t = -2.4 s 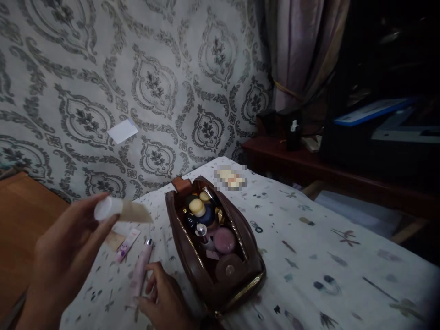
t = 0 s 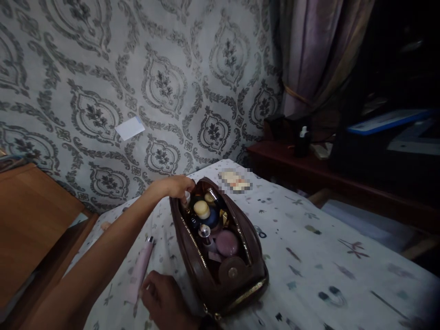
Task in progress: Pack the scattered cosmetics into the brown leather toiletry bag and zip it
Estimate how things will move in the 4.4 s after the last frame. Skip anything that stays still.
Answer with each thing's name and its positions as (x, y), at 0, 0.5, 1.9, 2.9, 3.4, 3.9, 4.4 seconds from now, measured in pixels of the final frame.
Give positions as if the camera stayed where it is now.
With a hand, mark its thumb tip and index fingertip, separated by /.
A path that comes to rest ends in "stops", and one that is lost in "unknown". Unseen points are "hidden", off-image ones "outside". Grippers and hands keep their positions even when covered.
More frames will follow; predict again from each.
slim white pen with black tip: (86, 253) (86, 253) (86, 253) (97, 252) (104, 251) (123, 253) (121, 256)
left hand: (184, 204)/(190, 195) (189, 190)/(192, 190) (84, 285)/(88, 272) unknown
right hand: (140, 293)/(142, 296) (139, 292)/(140, 298) (131, 289)/(141, 298) (140, 293)/(142, 298) (139, 289)/(142, 299) stops

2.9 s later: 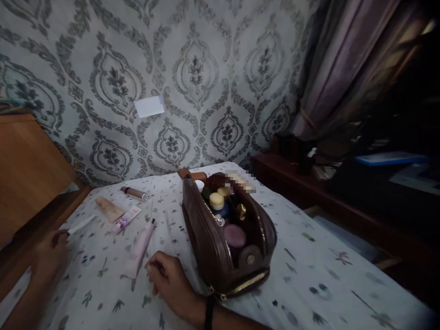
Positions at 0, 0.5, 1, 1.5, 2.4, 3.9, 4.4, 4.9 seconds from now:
slim white pen with black tip: (95, 225) (107, 224) (129, 228) stops
large peach foundation tube: (109, 209) (109, 209) (109, 209) (108, 204) (104, 210) hidden hidden (234, 200)
right hand: (146, 268)/(147, 274) (147, 264)/(148, 274) (146, 264)/(148, 275) (145, 265)/(148, 275) (144, 264)/(149, 276) (144, 273)/(141, 260) (154, 272)/(154, 258) (151, 265)/(149, 262)

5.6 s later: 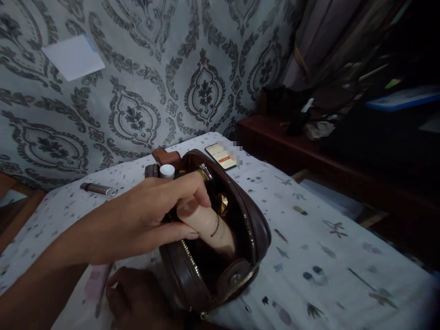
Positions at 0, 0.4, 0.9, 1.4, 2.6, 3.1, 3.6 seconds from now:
left hand: (191, 227)/(204, 212) (208, 229)/(215, 217) (206, 227)/(211, 218) (194, 225)/(202, 213) unknown

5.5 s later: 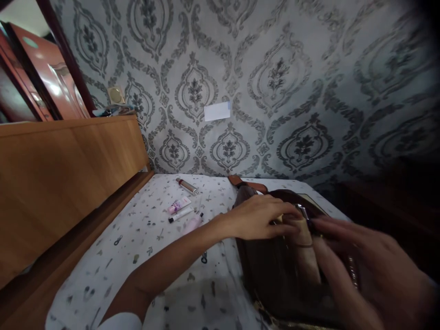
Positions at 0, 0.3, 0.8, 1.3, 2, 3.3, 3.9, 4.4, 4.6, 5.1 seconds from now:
large peach foundation tube: (303, 249) (292, 238) (284, 221) (321, 256) (339, 270) (318, 257) (309, 251) (313, 254) stops
small pink and purple patterned tube: (179, 204) (179, 204) (184, 201) (179, 205) (299, 224) (294, 242) (293, 241) (292, 241) (294, 239) (291, 237)
left hand: (301, 234)/(303, 222) (239, 197)/(246, 193) (183, 206)/(180, 200) (175, 211)/(173, 207) (295, 220)/(296, 212) (300, 260)/(288, 240) (289, 245)/(288, 234) (281, 241)/(286, 236) (283, 237)/(294, 237) (288, 240)/(293, 241)

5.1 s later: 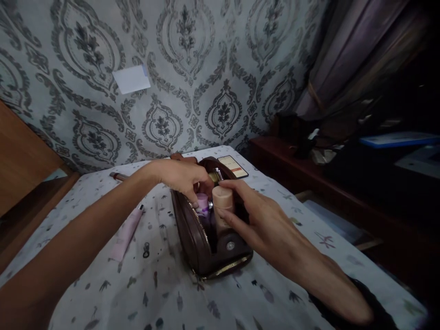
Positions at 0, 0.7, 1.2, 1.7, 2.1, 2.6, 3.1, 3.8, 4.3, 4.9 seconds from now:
large peach foundation tube: (223, 208) (218, 208) (220, 207) (214, 208) stops
left hand: (200, 207)/(205, 206) (197, 209)/(200, 201) (199, 190)/(207, 181) (166, 187)/(171, 184) (154, 201)/(159, 200) (139, 217)/(144, 215) (120, 221)/(121, 221) (121, 227)/(122, 226) (112, 226)/(113, 222) (129, 232)/(128, 223)
right hand: (223, 202)/(215, 193) (218, 205)/(207, 182) (222, 197)/(214, 180) (213, 198)/(202, 190) (215, 198)/(203, 186) (220, 199)/(208, 184) (174, 306)/(170, 323) (135, 285)/(140, 298) (137, 286)/(141, 299) (143, 286)/(141, 297)

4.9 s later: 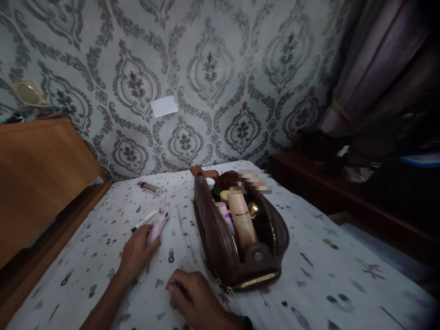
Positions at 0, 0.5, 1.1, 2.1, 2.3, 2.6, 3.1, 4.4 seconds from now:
pale pink tube with silver cap: (157, 229) (159, 228) (174, 237) (280, 197) (266, 206) (260, 205) (250, 217) (256, 235)
left hand: (155, 237)/(153, 228) (158, 236)/(156, 227) (167, 250)/(165, 236) (238, 204)/(243, 194) (236, 204)/(241, 198) (237, 204)/(240, 201) (232, 204)/(239, 203) (221, 200)/(218, 202)
right hand: (170, 287)/(169, 298) (170, 287)/(169, 298) (183, 275)/(175, 258) (279, 187)/(277, 186) (258, 196)/(272, 204) (251, 193)/(268, 199) (247, 216)/(253, 212) (242, 202)/(237, 196)

